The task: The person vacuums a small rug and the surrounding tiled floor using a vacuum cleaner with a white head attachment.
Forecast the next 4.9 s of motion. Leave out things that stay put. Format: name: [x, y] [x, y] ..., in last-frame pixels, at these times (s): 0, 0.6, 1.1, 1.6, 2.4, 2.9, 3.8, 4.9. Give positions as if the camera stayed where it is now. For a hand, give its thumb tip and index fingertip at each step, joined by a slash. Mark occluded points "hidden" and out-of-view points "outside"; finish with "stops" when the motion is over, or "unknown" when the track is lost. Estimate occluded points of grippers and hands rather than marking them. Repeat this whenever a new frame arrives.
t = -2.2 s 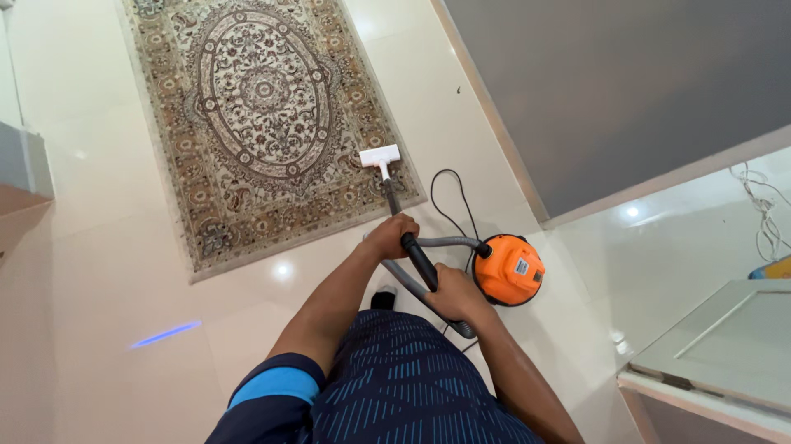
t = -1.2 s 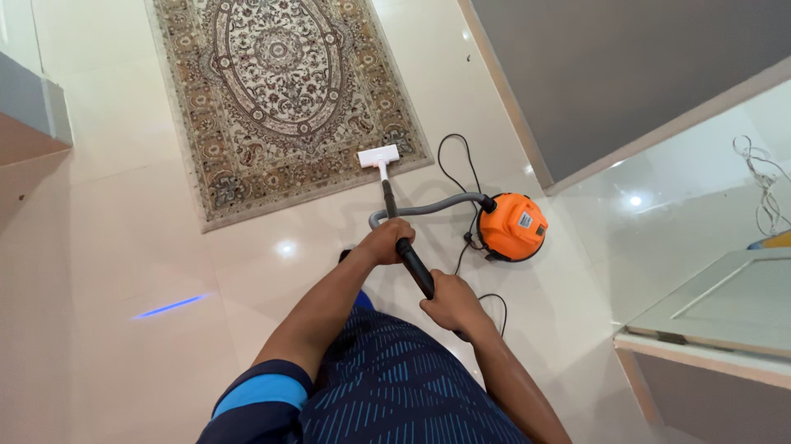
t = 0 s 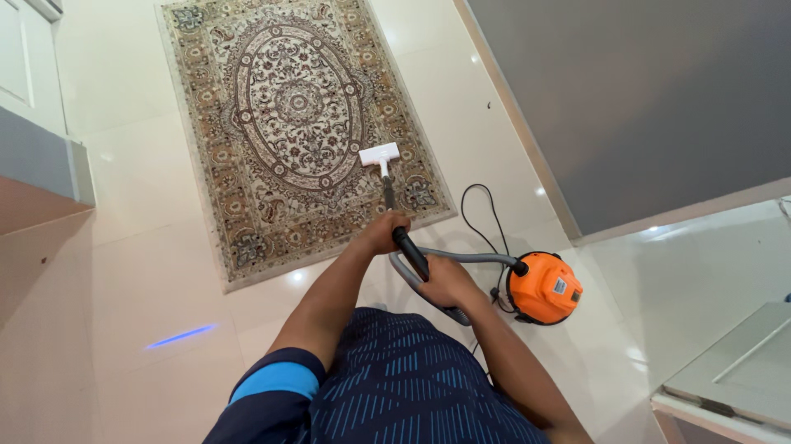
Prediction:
vacuum wand with white head: [391, 203] [403, 228] [420, 292] [432, 334] [390, 286] [384, 265] [408, 338] [384, 329]
left hand: [403, 243]/[401, 233] [413, 266]/[412, 260] [435, 323]/[434, 320] [450, 360]/[447, 358] [411, 316]/[407, 311] [400, 292]/[399, 289] [431, 362]/[429, 361] [408, 350]/[406, 347]
right hand: [421, 283]/[430, 277] [444, 317]/[449, 303] [478, 392]/[482, 377] [504, 440]/[508, 425] [451, 379]/[452, 362] [438, 351]/[441, 337] [486, 437]/[488, 420] [456, 424]/[460, 408]

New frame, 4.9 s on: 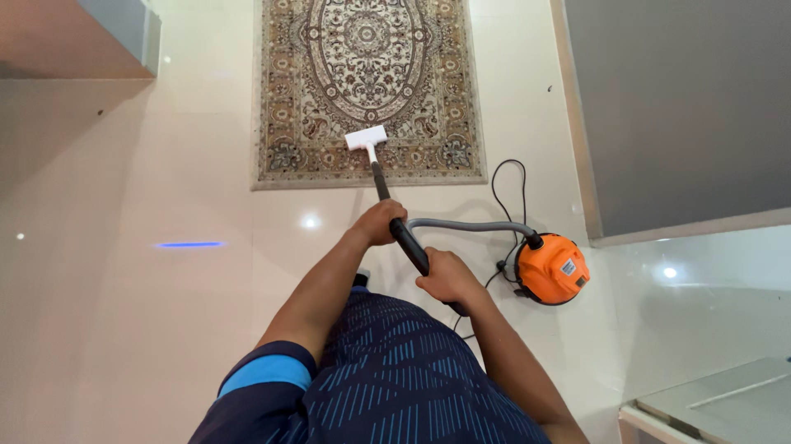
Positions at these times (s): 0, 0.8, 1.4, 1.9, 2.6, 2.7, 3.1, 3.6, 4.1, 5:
vacuum wand with white head: [383, 192] [357, 133] [358, 165] [353, 232] [337, 245] [337, 238] [328, 192] [334, 178] [326, 203] [312, 321]
left hand: [399, 229]/[398, 224] [368, 174]/[368, 168] [372, 206]/[370, 200] [370, 271]/[368, 268] [363, 282]/[361, 278] [364, 273]/[363, 270] [351, 233]/[349, 227] [348, 218]/[349, 211] [339, 247]/[341, 238] [335, 356]/[334, 351]
right hand: [422, 281]/[430, 271] [378, 211]/[390, 198] [382, 249]/[395, 237] [387, 332]/[397, 316] [375, 347]/[387, 334] [376, 338]/[387, 326] [359, 283]/[371, 273] [359, 265]/[368, 254] [347, 293]/[358, 281] [347, 437]/[355, 424]

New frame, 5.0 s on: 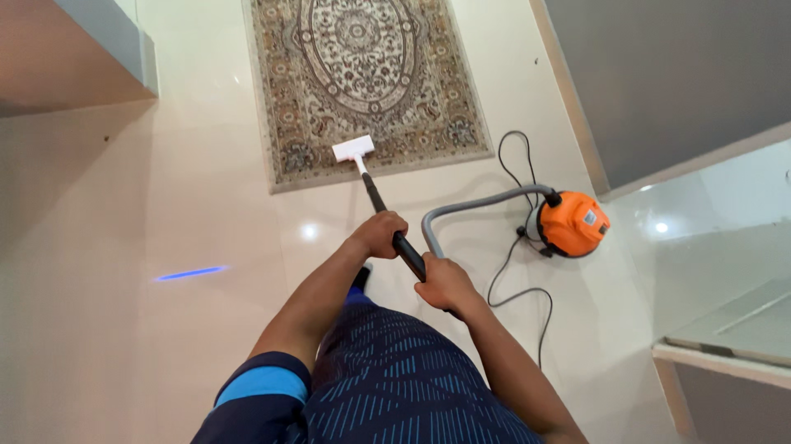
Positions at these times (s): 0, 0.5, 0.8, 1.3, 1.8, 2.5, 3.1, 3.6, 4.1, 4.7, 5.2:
vacuum wand with white head: [378, 205] [383, 226] [376, 223] [366, 188] [351, 161] [366, 195] [383, 250] [382, 251] [368, 224] [343, 178] [345, 199]
left hand: [397, 244]/[396, 238] [401, 265]/[399, 261] [395, 262]/[393, 259] [385, 225]/[385, 217] [369, 201]/[368, 193] [381, 236]/[381, 230] [404, 287]/[404, 285] [403, 287]/[403, 284] [392, 258]/[391, 254] [364, 218]/[363, 209] [365, 239]/[363, 232]
right hand: [424, 285]/[429, 276] [429, 311]/[437, 300] [423, 307]/[430, 294] [405, 267]/[411, 256] [387, 237]/[394, 228] [407, 277]/[413, 265] [440, 341]/[446, 329] [440, 340]/[446, 328] [419, 306]/[425, 296] [385, 255]/[392, 245] [388, 277]/[394, 266]

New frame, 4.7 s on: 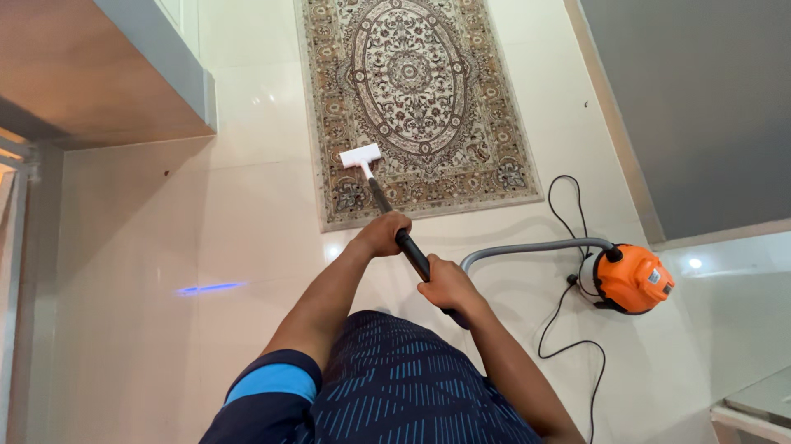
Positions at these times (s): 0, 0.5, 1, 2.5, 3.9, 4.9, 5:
vacuum wand with white head: [383, 205] [384, 226] [399, 281] [383, 242] [397, 318] [430, 310] [429, 302]
left hand: [401, 244]/[401, 235] [401, 265]/[400, 258] [422, 314]/[421, 311] [404, 277]/[404, 271] [428, 347]/[427, 346] [461, 340]/[458, 337] [459, 332]/[456, 330]
right hand: [425, 285]/[432, 274] [428, 308]/[433, 296] [462, 374]/[465, 361] [435, 326]/[440, 313] [462, 418]/[469, 402] [491, 423]/[497, 401] [489, 413]/[496, 394]

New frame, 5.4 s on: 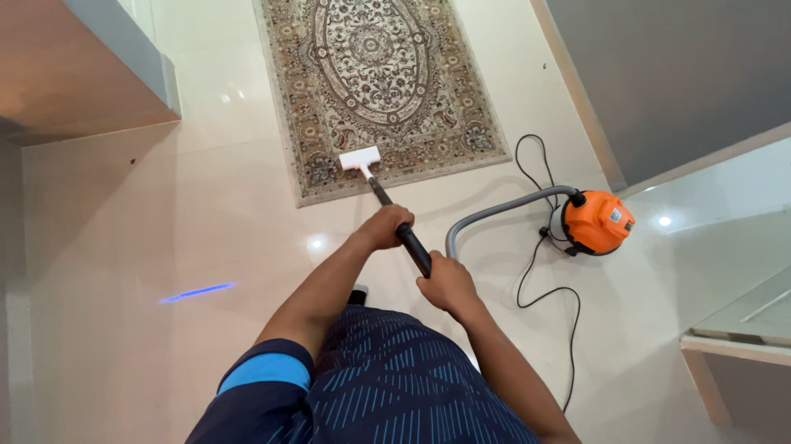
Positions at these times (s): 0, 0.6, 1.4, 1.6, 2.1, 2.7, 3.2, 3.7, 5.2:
vacuum wand with white head: [386, 201] [373, 170] [387, 197] [385, 192] [375, 144] [368, 107] [364, 105] [360, 105] [379, 51]
left hand: [404, 235]/[403, 229] [386, 208]/[386, 202] [399, 235]/[400, 231] [400, 229]/[402, 225] [388, 187]/[391, 182] [373, 149]/[375, 143] [368, 148]/[370, 143] [360, 148]/[361, 144] [374, 93]/[376, 87]
right hand: [425, 278]/[432, 268] [396, 244]/[405, 236] [411, 280]/[421, 271] [412, 272]/[422, 265] [392, 222]/[402, 216] [363, 170]/[376, 167] [355, 165]/[367, 164] [340, 162]/[350, 165] [354, 99]/[366, 101]

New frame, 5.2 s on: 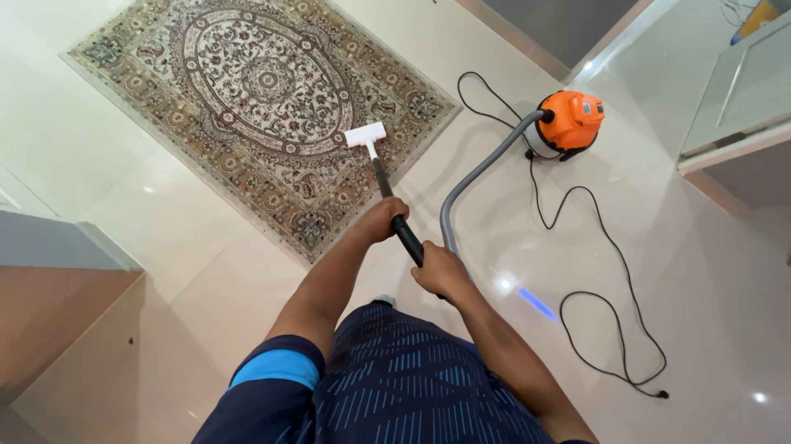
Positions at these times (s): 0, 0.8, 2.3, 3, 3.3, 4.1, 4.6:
vacuum wand with white head: [386, 190] [429, 232] [403, 166] [417, 159] [442, 170] [482, 172] [450, 138]
left hand: [398, 226]/[400, 221] [447, 262]/[450, 259] [419, 201]/[420, 196] [436, 195]/[437, 188] [463, 200]/[465, 196] [502, 202]/[505, 196] [472, 170]/[473, 164]
right hand: [419, 271]/[426, 259] [488, 316]/[492, 305] [445, 243]/[450, 232] [472, 231]/[474, 220] [510, 238]/[511, 230] [556, 241]/[557, 230] [513, 204]/[516, 194]

